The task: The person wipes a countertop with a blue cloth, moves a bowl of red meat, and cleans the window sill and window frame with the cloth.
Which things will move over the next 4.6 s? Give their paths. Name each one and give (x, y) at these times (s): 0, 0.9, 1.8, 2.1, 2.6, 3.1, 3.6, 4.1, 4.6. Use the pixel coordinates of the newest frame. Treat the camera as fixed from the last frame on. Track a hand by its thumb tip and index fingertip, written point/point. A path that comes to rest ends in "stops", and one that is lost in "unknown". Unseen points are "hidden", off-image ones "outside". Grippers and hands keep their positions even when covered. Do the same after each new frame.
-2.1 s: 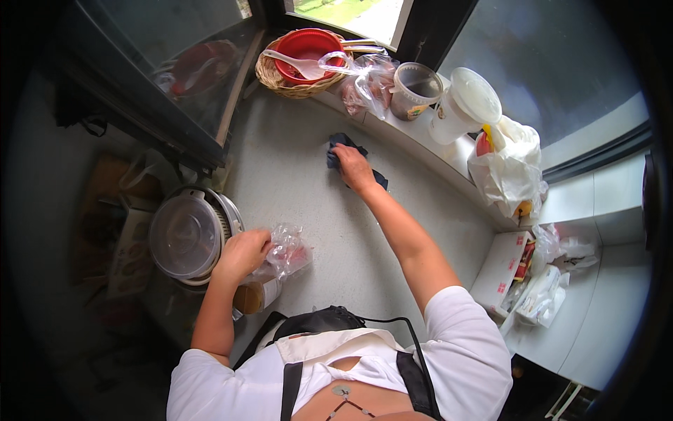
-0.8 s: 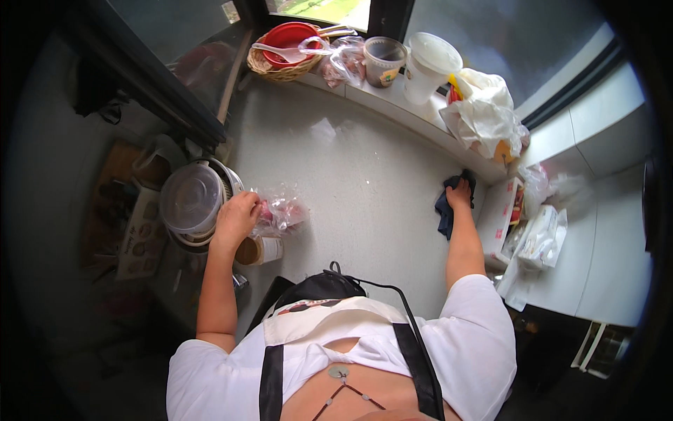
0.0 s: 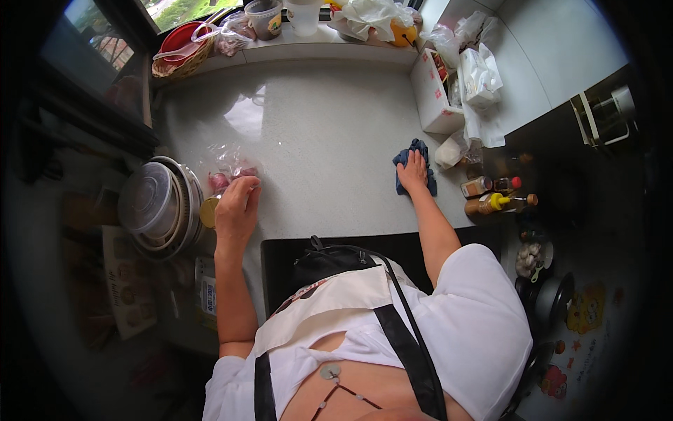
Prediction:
blue cloth: (413, 168) (410, 130) stops
red and yellow bowl covered with white cloth: (364, 15) (364, 15) (347, 14) (357, 22) (324, 115) (313, 138) (315, 141) stops
round yellow container: (404, 32) (404, 32) (404, 32) (404, 32) (404, 32) (404, 32) (404, 32) (392, 29) (390, 33)
left hand: (257, 188)/(255, 181) (319, 156)/(318, 148) (309, 145)/(309, 142) (322, 138)/(323, 136) (286, 141)/(278, 139) (311, 157)/(285, 138) (320, 160)/(317, 135) unknown
right hand: (400, 165)/(412, 150) (381, 91)/(386, 78) (352, 29)/(359, 29) (365, 36)/(372, 35) (350, 119)/(346, 110) (338, 154)/(339, 140) (393, 54)/(396, 43) (394, 38)/(397, 37) (393, 46)/(395, 34)

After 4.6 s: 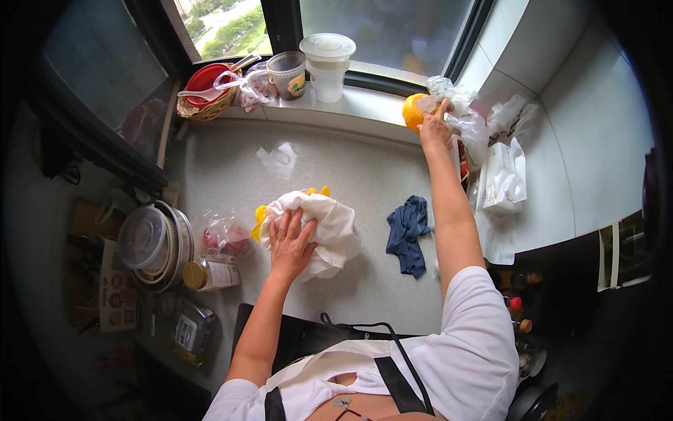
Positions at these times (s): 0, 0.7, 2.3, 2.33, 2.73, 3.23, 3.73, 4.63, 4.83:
round yellow container: (419, 112) (377, 210) (375, 222) stops
small plastic bag of brown spices: (450, 96) (450, 96) (468, 174) (474, 177) (467, 174) (507, 155) (526, 111) (504, 114) (499, 135)
right hand: (421, 127)/(425, 112) (384, 230)/(384, 216) (446, 189)/(462, 179) (452, 192)/(469, 183) (449, 198)/(464, 190) (487, 170)/(511, 159) (506, 133)/(521, 124) (491, 127)/(491, 122) (484, 132)/(487, 126)

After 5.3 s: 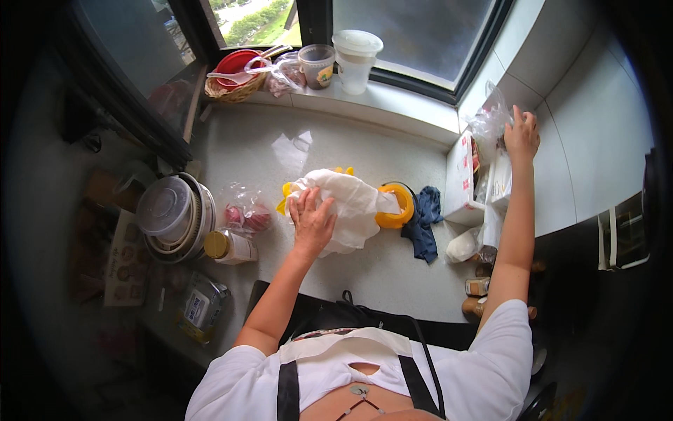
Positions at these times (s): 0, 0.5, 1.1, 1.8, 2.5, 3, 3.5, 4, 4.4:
large translucent lidded tub: (355, 59) (355, 59) (355, 59) (361, 57) (401, 112) (435, 227) (449, 283) (457, 268) (466, 267)
left hand: (334, 217)/(333, 200) (337, 189)/(337, 170) (321, 197)/(320, 180) (304, 178)/(302, 165) (310, 182)/(309, 169) (335, 205)/(338, 194) (370, 230)/(374, 222) (391, 232)/(395, 224) (383, 215)/(387, 206)
right hand: (508, 125)/(512, 112) (382, 109)/(379, 108) (370, 76)/(371, 80) (368, 69)/(370, 75) (421, 138)/(419, 136) (449, 253)/(444, 249) (453, 303)/(451, 297) (463, 288)/(461, 282) (501, 284)/(504, 277)

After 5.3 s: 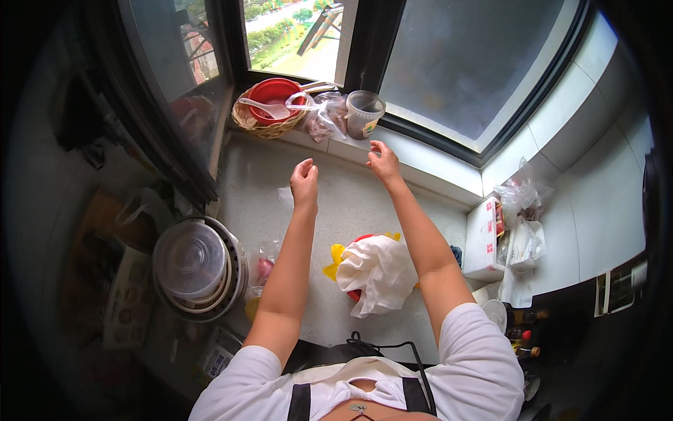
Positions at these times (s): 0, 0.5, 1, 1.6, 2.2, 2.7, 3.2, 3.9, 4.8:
open clear tub with dried spices: (364, 114) (363, 114) (390, 149) (441, 179) (463, 230) (447, 315) (430, 335) stops
plastic bag of red meat: (326, 118) (326, 118) (326, 118) (325, 144) (380, 213) (363, 382) (328, 420) (361, 405) (383, 403)
gray cabinet door: hidden hidden hidden hidden hidden hidden (411, 378) (411, 378) (456, 372)
left hand: (315, 166)/(312, 159) (316, 161)/(310, 153) (323, 126)/(321, 127) (314, 103)/(318, 103) (323, 175)/(348, 164) (294, 391)/(318, 405) (309, 414)/outside (353, 408)/(351, 413) (378, 405)/(378, 399)
right hand: (371, 153)/(372, 142) (369, 131)/(374, 112) (399, 167)/(406, 160) (446, 205)/(455, 201) (458, 256)/(468, 248) (439, 334)/(450, 326) (423, 349)/(439, 334) (450, 365)/(440, 358) (445, 368)/(434, 364)

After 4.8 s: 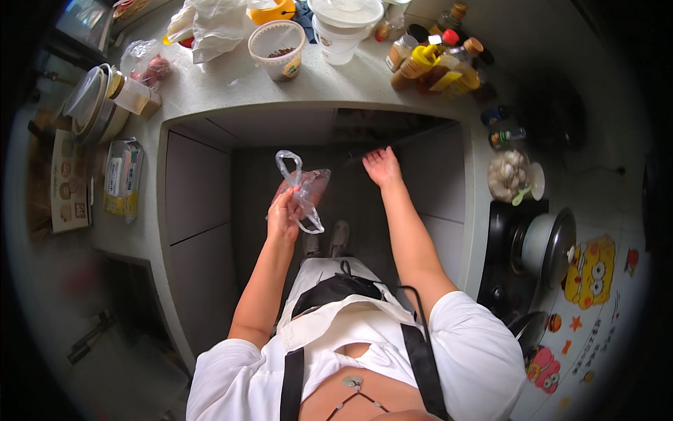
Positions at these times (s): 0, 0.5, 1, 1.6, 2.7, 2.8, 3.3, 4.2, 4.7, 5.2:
plastic bag of red meat: (305, 192) (322, 210) (338, 210) (382, 201) (401, 131) (403, 128) hidden hidden hidden hidden
gray cabinet door: (397, 137) (416, 175) (446, 175) (446, 175) (446, 175) (446, 175) (446, 175) (426, 179) (386, 129) (377, 122)
left hand: (290, 188)/(293, 183) (302, 206)/(307, 202) (322, 205)/(326, 209) (401, 211)/(393, 217) (343, 171)/(342, 170) (343, 169)/(342, 167) (361, 167)/(361, 165) (347, 209)/(347, 207) (285, 182)/(287, 180) (241, 132)/(244, 131)
right hand: (391, 146)/(377, 146) (422, 199)/(425, 199) (427, 220)/(443, 210) (388, 219)/(388, 203) (404, 130)/(404, 127) (401, 129)/(402, 125) (425, 220)/(425, 216) (407, 235)/(406, 222) (365, 158)/(366, 145) (354, 135)/(354, 124)

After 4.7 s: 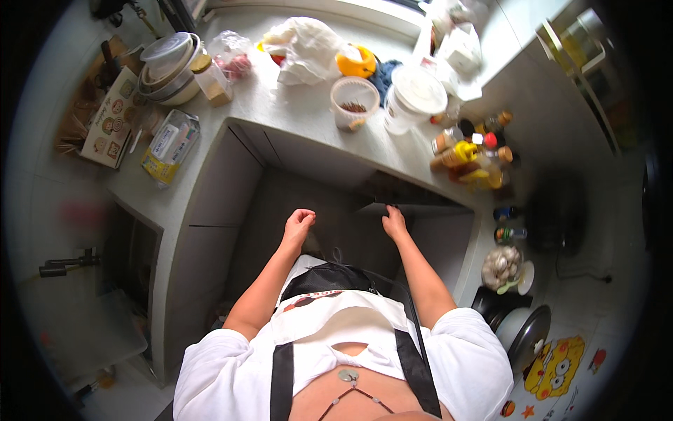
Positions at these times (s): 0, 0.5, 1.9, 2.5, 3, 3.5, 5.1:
blue cloth: (385, 76) (385, 76) (385, 76) (398, 87) (393, 92) (393, 99) outside
wicker basket with red bowl and utensils: outside outside outside outside outside outside (264, 14)
left hand: (312, 214)/(314, 213) (290, 158)/(293, 157) (255, 70)/(258, 69) (265, 44)/(269, 45) (268, 33)/(271, 36) (256, 5)/(257, 6) (246, 39)/(250, 40)
right hand: (383, 217)/(387, 205) (381, 194)/(384, 184) (339, 52)/(340, 45) (381, 90)/(388, 80) (387, 91)/(392, 84) (402, 76)/(404, 77) outside

